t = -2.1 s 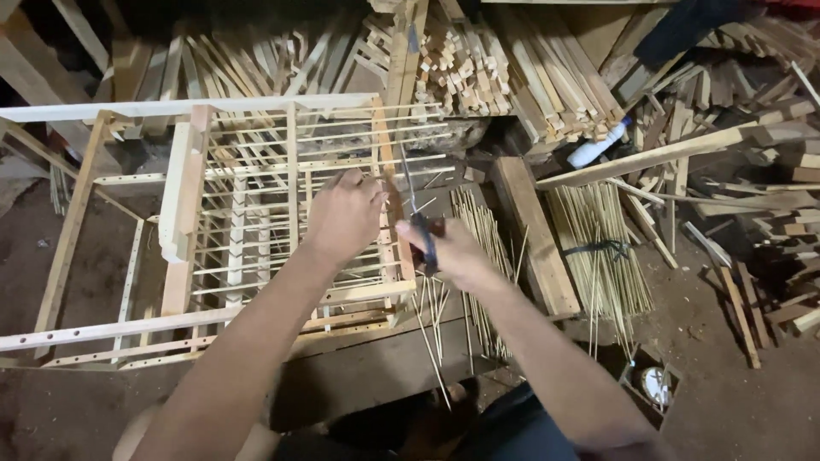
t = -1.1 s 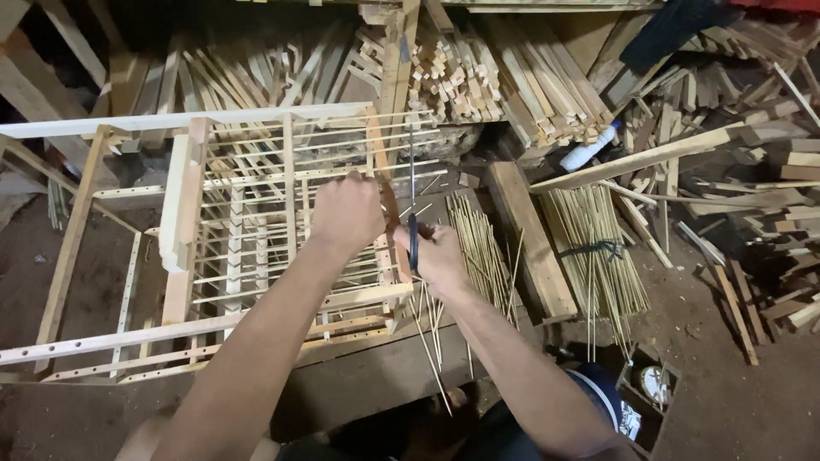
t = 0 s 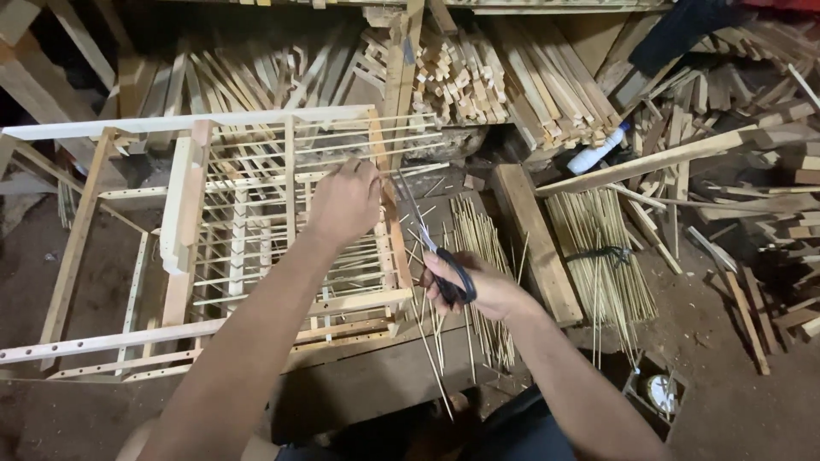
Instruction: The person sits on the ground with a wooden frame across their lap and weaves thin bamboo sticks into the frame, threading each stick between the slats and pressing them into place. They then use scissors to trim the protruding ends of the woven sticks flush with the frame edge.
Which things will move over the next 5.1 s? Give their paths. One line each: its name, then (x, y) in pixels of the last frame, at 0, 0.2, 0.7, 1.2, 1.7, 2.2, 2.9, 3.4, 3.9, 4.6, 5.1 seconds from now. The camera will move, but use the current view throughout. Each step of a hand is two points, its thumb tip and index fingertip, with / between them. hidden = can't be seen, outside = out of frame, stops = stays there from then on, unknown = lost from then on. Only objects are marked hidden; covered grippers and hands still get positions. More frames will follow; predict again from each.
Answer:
black-handled scissors: (429, 243) (430, 244) (403, 199) (414, 206) (414, 208) (422, 222) (419, 227) (415, 193) (408, 205) (409, 206) (415, 217)
left hand: (376, 183)/(370, 184) (377, 182)/(370, 181) (383, 181)/(374, 178) (378, 184)/(364, 188) (370, 194)/(362, 200) (378, 183)/(379, 175) (379, 178)/(371, 176) (375, 176)/(369, 176) (372, 181)/(362, 182) (362, 188)/(359, 194) (373, 165)/(377, 164)
right hand: (426, 256)/(430, 286) (428, 255)/(436, 287) (399, 209)/(409, 236) (393, 218)/(408, 237) (393, 222)/(408, 239) (401, 234)/(415, 254) (411, 238)/(419, 265) (400, 203)/(411, 223) (388, 217)/(404, 238) (392, 217)/(405, 235) (394, 229)/(408, 252)

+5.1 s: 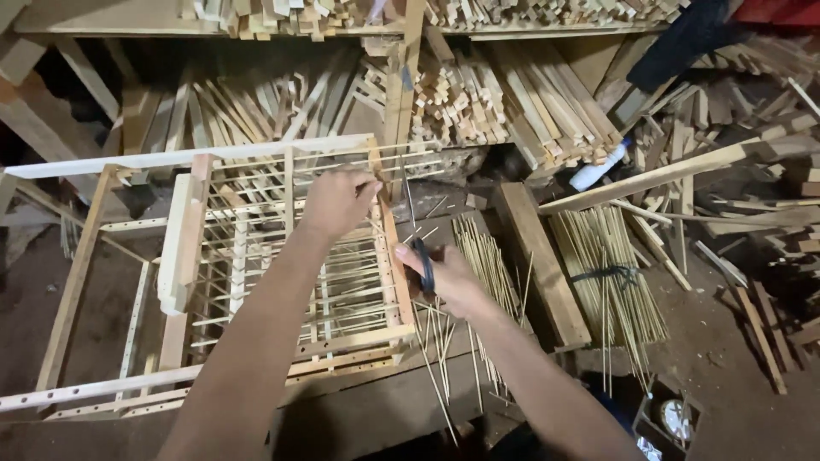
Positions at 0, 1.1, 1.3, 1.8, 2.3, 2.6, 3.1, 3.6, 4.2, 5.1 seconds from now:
black-handled scissors: (416, 237) (417, 195) (406, 204) (407, 209) (407, 208) (412, 210) (429, 228) (423, 241) (401, 189) (407, 196)
left hand: (374, 184)/(378, 181) (376, 185)/(369, 183) (373, 184)/(366, 184) (368, 185)/(359, 189) (369, 193)/(357, 199) (367, 189)/(366, 172) (376, 188)/(381, 179) (373, 173)/(371, 173) (375, 169)/(370, 167) (365, 174)/(357, 183)
right hand: (395, 250)/(409, 272) (403, 208)/(412, 226) (392, 217)/(403, 229) (386, 223)/(398, 236) (388, 226)/(399, 238) (390, 221)/(402, 236) (412, 242)/(424, 265) (417, 249)/(421, 280) (390, 198)/(403, 227) (387, 207)/(399, 225)

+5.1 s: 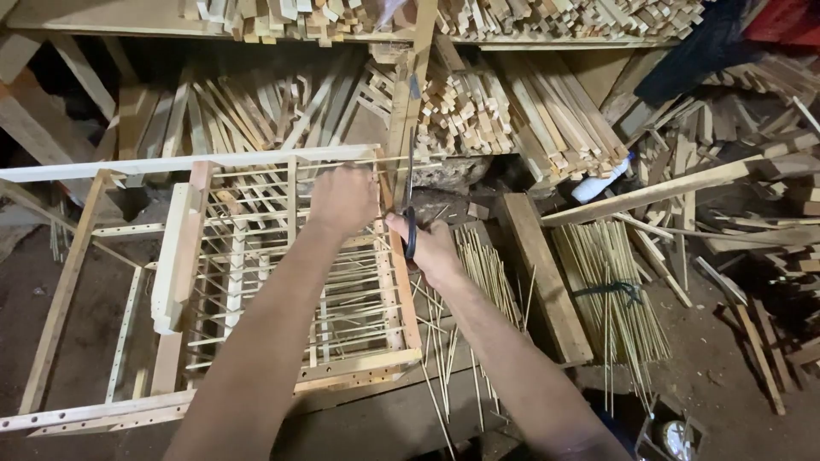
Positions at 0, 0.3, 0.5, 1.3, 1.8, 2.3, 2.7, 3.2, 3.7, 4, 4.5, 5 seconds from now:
black-handled scissors: (410, 209) (411, 210) (410, 210) (418, 224) (413, 196) (407, 205) (409, 203) (425, 227) (405, 192) (407, 188) (408, 201) (408, 201)
left hand: (368, 186)/(359, 194) (362, 192)/(362, 193) (367, 182)/(369, 166) (376, 174)/(369, 174) (375, 180)/(368, 180) (369, 182)/(360, 182) (359, 184)/(356, 175) (374, 168)/(375, 170) (375, 165)/(367, 166) (373, 166)/(366, 167) (368, 165)/(360, 172) (365, 173)/(358, 177)
right hand: (390, 220)/(400, 238) (392, 218)/(402, 236) (389, 219)/(399, 238) (415, 232)/(419, 266) (401, 205)/(412, 228) (388, 215)/(404, 235) (388, 216)/(403, 234) (408, 240)/(419, 262) (398, 198)/(404, 231) (395, 192)/(405, 215) (389, 212)/(400, 231) (389, 212)/(400, 231)

